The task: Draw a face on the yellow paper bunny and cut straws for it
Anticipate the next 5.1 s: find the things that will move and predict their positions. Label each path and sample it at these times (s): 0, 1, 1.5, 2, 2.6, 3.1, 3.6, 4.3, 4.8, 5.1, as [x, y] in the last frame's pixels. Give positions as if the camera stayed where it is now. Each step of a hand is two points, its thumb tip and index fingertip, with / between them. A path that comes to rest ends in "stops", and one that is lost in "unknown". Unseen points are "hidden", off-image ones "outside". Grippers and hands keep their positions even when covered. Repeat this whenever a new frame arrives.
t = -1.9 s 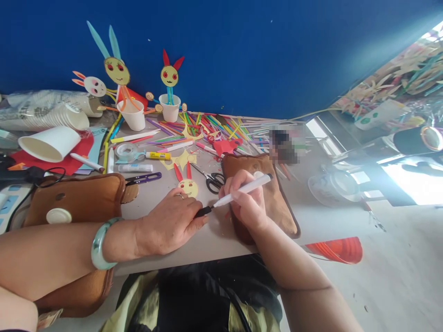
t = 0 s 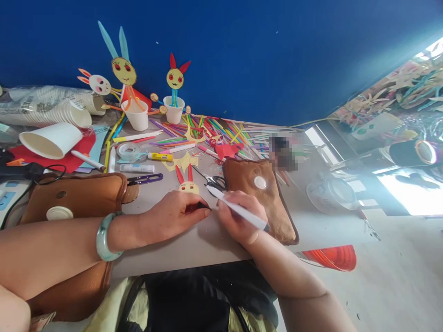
white marker with black tip: [237, 208] [232, 204] [224, 205] [229, 196] [227, 195] [226, 193] hidden hidden hidden [232, 144]
black marker cap: [204, 206] [198, 216] [196, 218] [200, 208] [197, 204] [199, 202] hidden hidden hidden hidden
white marker with pink end: [210, 152] [210, 152] [210, 152] [210, 152] [210, 152] [210, 152] [210, 152] [211, 145] [212, 212] [223, 222]
pink marker cap: [202, 148] [202, 148] [202, 148] [202, 148] [202, 148] hidden hidden hidden [191, 224] [205, 225]
left hand: [211, 210]/[210, 213] [200, 219]/[193, 219] [200, 221]/[192, 222] [206, 212]/[200, 214] [202, 206]/[198, 208] [206, 209]/[200, 201] [193, 222]/[195, 224] [204, 230]/[199, 225] [210, 203]/[200, 215] [215, 224]/[204, 229]
right hand: [219, 202]/[224, 199] [220, 204]/[216, 207] [206, 210]/[207, 212] [215, 198]/[216, 204] [211, 197]/[213, 205] [215, 191]/[216, 198] [238, 158]/[233, 150] [209, 138]/[209, 135] [218, 212]/[215, 208] [220, 225]/[220, 219]

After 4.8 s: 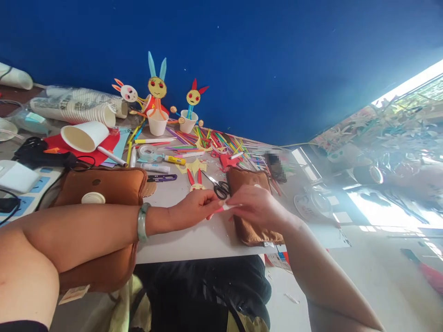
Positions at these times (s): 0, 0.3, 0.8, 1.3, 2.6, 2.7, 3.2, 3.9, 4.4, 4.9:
white marker with pink end: [227, 207] [236, 215] [248, 215] hidden [227, 197] [228, 196] [227, 197] [227, 197] [224, 197] [223, 198]
pink marker cap: [210, 216] [223, 216] hidden hidden hidden hidden hidden hidden hidden hidden
left hand: [227, 199]/[215, 211] [230, 217]/[218, 222] [232, 233]/[221, 240] [220, 261]/[209, 247] [201, 228]/[205, 213] [201, 228]/[205, 213] [203, 229]/[204, 216] [200, 226]/[205, 211] [201, 230]/[202, 215] [201, 233]/[202, 215]
right hand: [232, 208]/[228, 204] [234, 218]/[233, 214] [242, 215]/[230, 219] unknown

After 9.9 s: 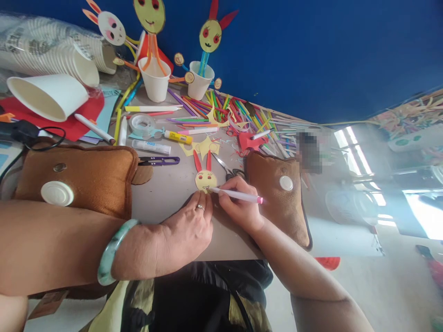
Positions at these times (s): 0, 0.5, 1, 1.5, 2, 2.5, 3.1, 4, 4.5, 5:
white marker with pink end: [237, 195] [235, 195] [235, 195] [235, 195] [238, 194] [236, 195] [236, 195] [247, 198] [235, 196] [234, 197]
right hand: [223, 190]/[223, 193] [220, 191]/[220, 192] [221, 190]/[222, 193] [220, 190]/[221, 193] [222, 190]/[223, 193] [221, 191]/[221, 193] [221, 190]/[222, 192] [230, 190]/[232, 189] [223, 192]/[223, 194] [221, 192]/[221, 194]

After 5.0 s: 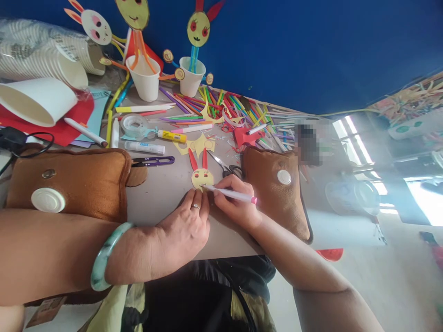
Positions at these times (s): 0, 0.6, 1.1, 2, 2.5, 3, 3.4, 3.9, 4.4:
white marker with pink end: [231, 194] [232, 193] [228, 194] [249, 193] [238, 193] [234, 193] [233, 191] [241, 189] [241, 185]
left hand: [204, 229]/[203, 207] [205, 227]/[202, 209] [204, 230]/[202, 208] [202, 230]/[201, 209] [201, 226]/[205, 206] [203, 229]/[204, 206] [202, 226]/[206, 204] [200, 221]/[206, 203] [201, 222]/[207, 204]
right hand: [217, 190]/[218, 192] [219, 189]/[219, 192] [215, 190]/[216, 193] [232, 183]/[235, 185] [222, 189]/[223, 191] [220, 188]/[221, 191] [219, 187]/[221, 191] [224, 182]/[224, 186] [225, 178]/[226, 180]

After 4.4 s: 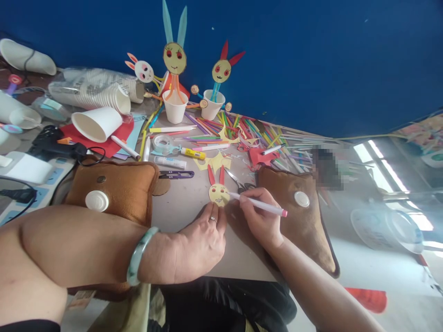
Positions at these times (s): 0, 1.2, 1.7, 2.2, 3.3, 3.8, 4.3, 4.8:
white marker with pink end: [258, 204] [253, 204] [253, 204] [254, 205] [245, 209] [243, 208] [252, 207] [261, 206]
right hand: [242, 195]/[242, 198] [240, 200]/[240, 205] [238, 201]/[240, 204] [239, 200]/[241, 204] [232, 205]/[235, 206] [229, 205]/[232, 206] [236, 202]/[239, 204] [244, 200]/[248, 203]

